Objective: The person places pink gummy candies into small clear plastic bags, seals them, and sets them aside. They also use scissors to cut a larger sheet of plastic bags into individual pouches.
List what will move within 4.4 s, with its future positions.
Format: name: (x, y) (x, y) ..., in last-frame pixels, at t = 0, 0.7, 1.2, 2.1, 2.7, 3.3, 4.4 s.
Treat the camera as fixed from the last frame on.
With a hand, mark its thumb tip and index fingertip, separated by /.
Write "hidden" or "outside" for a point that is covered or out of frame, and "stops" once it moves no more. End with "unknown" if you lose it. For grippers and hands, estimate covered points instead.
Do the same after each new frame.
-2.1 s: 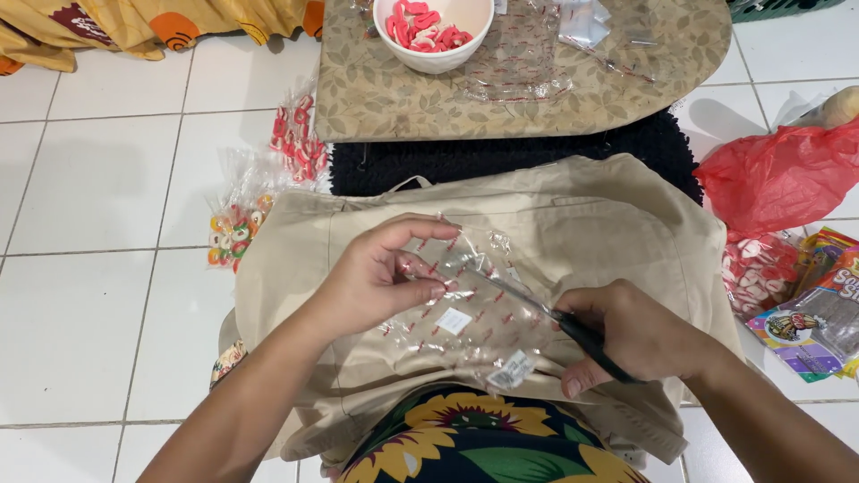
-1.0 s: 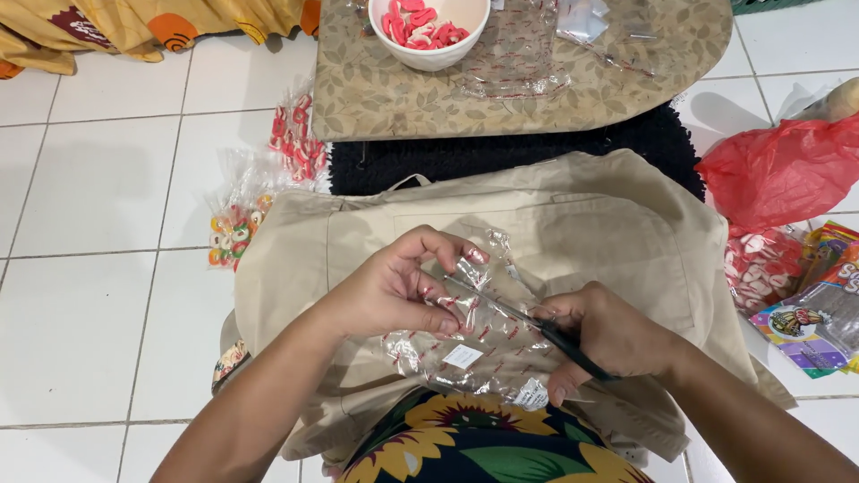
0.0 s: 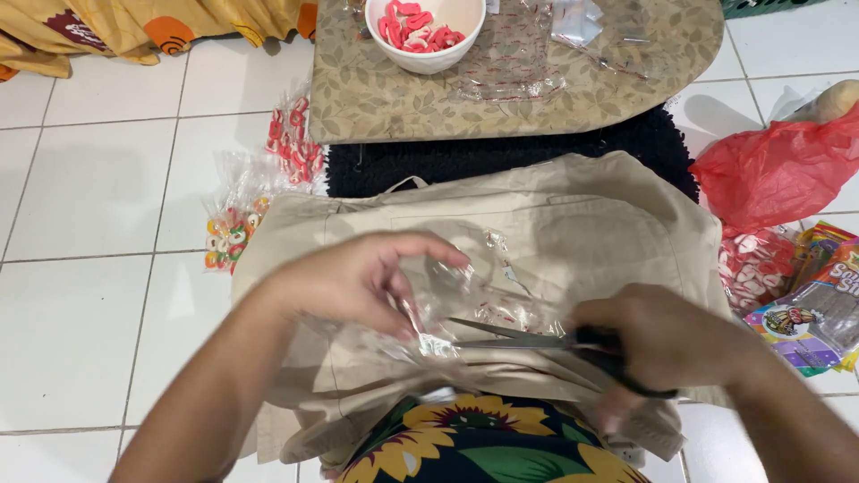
black-handled scissors: (570, 342) (550, 235) (589, 244) (574, 286) (560, 309) (518, 328) (554, 329)
clear red-printed plastic sheet with barcode label: (423, 346) (381, 349) (449, 285) (439, 307) (450, 338) (440, 371) (413, 320)
left hand: (408, 342)/(466, 269) (392, 329)/(476, 203) (418, 291)/(431, 207) (429, 291)/(435, 268) (442, 306)/(455, 285) (454, 316)/(464, 331) (411, 293)/(405, 273)
right hand: (608, 431)/(571, 339) (512, 305)/(516, 258) (509, 273)/(538, 248) (573, 358)/(566, 288) (549, 377)/(557, 317) (518, 408)/(521, 340) (574, 429)/(531, 324)

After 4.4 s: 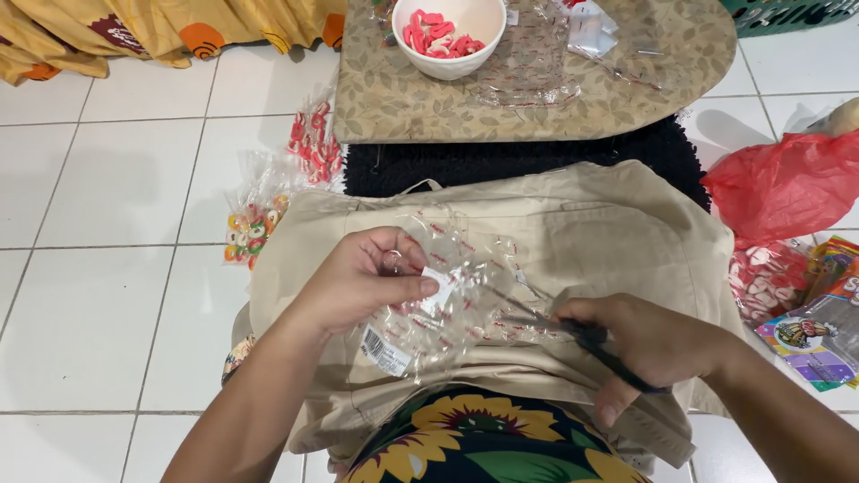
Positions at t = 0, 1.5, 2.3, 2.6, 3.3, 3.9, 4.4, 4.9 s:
black-handled scissors: (566, 326) (529, 328) (583, 333) (624, 299) (656, 247) (650, 254) (623, 284) (553, 268)
clear red-printed plastic sheet with barcode label: (427, 315) (451, 330) (421, 290) (432, 300) (447, 290) stops
narrow clear plastic strip: (510, 259) (510, 259) (510, 259) (510, 259) (510, 259) (513, 246) (504, 239) (493, 257)
left hand: (427, 286)/(422, 267) (444, 292)/(451, 290) (412, 267)/(422, 260) (435, 271)/(412, 220) (445, 225)/(458, 200) (511, 240)/(519, 228) (481, 250)/(495, 233) (473, 260)/(486, 250)
right hand: (586, 423)/(543, 322) (516, 398)/(537, 353) (575, 405)/(582, 347) (622, 358)/(636, 309) (639, 292)/(668, 250) (640, 310)/(660, 251) (643, 365)/(615, 278) (584, 339)/(560, 271)

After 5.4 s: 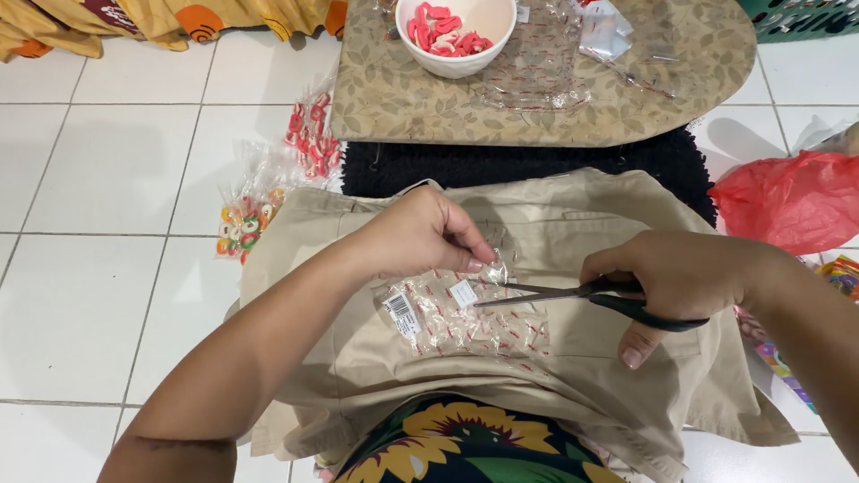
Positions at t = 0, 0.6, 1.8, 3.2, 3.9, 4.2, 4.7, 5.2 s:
black-handled scissors: (585, 291) (576, 297) (602, 287) (647, 285) (673, 241) (726, 153) (778, 95) (779, 221)
narrow clear plastic strip: (495, 270) (470, 260) (472, 257) (467, 254) (516, 242) (575, 92) hidden hidden
clear plastic strip with dark mark: (640, 82) (640, 82) (640, 82) (640, 82) (640, 82) (640, 82) (660, 79) (628, 141)
left hand: (476, 272)/(488, 257) (460, 270)/(473, 257) (457, 296)/(467, 295) (440, 326)/(460, 300) (500, 244)/(515, 240) (538, 116)/(553, 105) (630, 86)/(631, 87) (607, 144)/(610, 141)
right hand: (619, 373)/(589, 297) (609, 358)/(608, 305) (639, 363)/(615, 279) (685, 347)/(681, 291) (696, 297)/(704, 247) (715, 203)/(752, 166) (746, 124)/(772, 119) (733, 256)/(757, 212)

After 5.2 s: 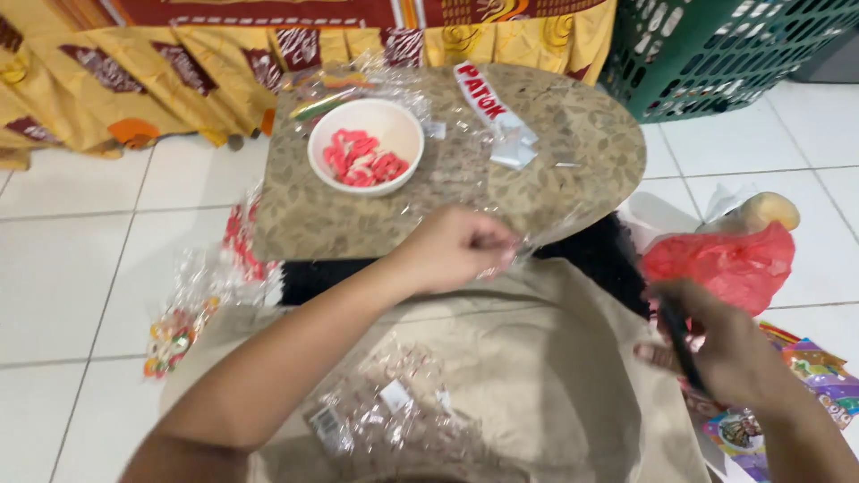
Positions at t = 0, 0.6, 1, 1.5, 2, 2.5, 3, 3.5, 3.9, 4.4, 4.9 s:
black-handled scissors: (667, 311) outside outside outside outside outside outside outside outside outside outside
clear plastic strip with dark mark: (526, 250) (415, 453) (394, 467) (402, 465) (414, 463) (413, 455) (373, 443) (389, 438) (381, 450) (378, 445) (370, 437)
left hand: (506, 256)/(509, 252) (398, 475)/(403, 472) outside/(382, 482) outside outside outside/(408, 473) outside/(355, 418) (388, 478)/(372, 403) outside/(363, 425) outside/(358, 412) (370, 472)/(352, 409)
right hand: (635, 348)/(650, 300) outside outside outside outside outside outside outside outside outside outside

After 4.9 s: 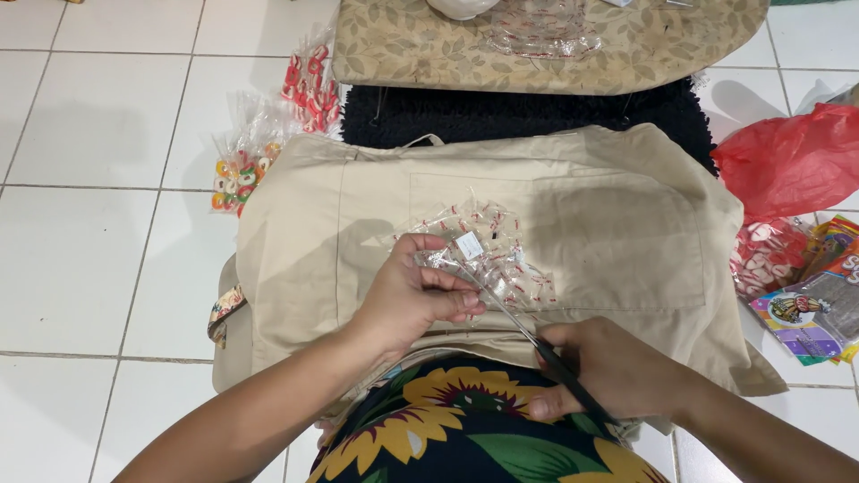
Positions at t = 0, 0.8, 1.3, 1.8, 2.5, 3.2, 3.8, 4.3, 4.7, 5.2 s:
black-handled scissors: (541, 347) (710, 121) (646, 30) (713, 67) (717, 217) (573, 324) (585, 345) (574, 342) stops
clear plastic strip with dark mark: (456, 275) (486, 220) (520, 170) hidden hidden hidden hidden hidden hidden hidden
clear plastic scrap: hidden hidden outside outside (609, 25) (491, 272) (484, 260) (493, 291) (482, 285) (487, 300)
left hand: (465, 296)/(442, 245) (478, 229)/(489, 206) (521, 166)/(513, 149) outside (611, 8)/outside (483, 289)/(465, 275) (479, 272)/(449, 265) (482, 319)/(480, 285) (474, 308)/(456, 261) (472, 320)/(451, 278)
right hand: (530, 414)/(555, 375) (711, 160)/(742, 129) (662, 62)/(685, 34) (753, 78)/(749, 38) (707, 263)/(710, 209) (568, 370)/(572, 342) (588, 394)/(576, 360) (565, 390)/(569, 362) (580, 402)/(569, 372) (578, 399)/(575, 376)

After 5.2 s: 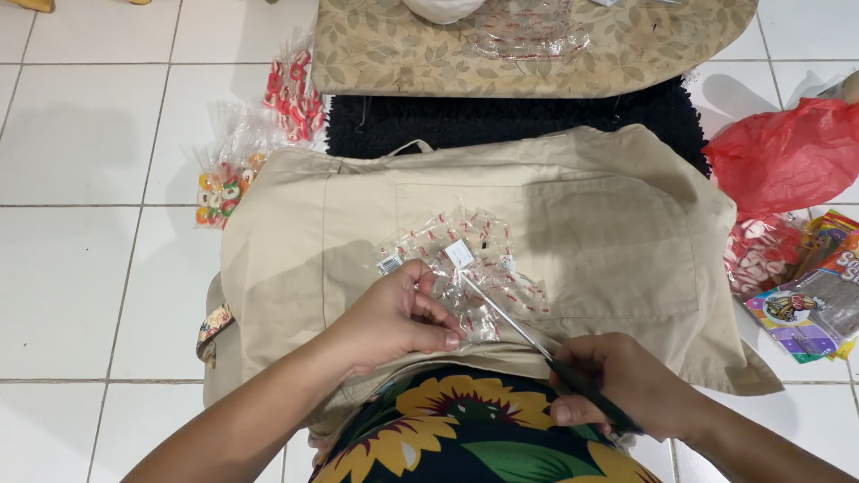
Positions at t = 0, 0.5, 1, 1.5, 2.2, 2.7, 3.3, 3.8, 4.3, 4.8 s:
black-handled scissors: (552, 361) (547, 362) (540, 364) (607, 311) outside outside stops
clear plastic scrap: (466, 315) (473, 307) (467, 296) (450, 286) (488, 248) (504, 211) hidden hidden hidden hidden
left hand: (450, 338)/(429, 296) (469, 330)/(441, 298) (477, 321)/(438, 283) (452, 301)/(433, 292) (475, 244)/(458, 242) (499, 200)/(503, 187) (518, 174)/(517, 164) outside outside outside
right hand: (552, 413)/(553, 388) (545, 422)/(557, 393) (533, 433)/(549, 383) (618, 358)/(618, 313) (565, 27)/(611, 9) outside outside (555, 48)/(556, 15) (531, 135)/(566, 133) (496, 8)/outside

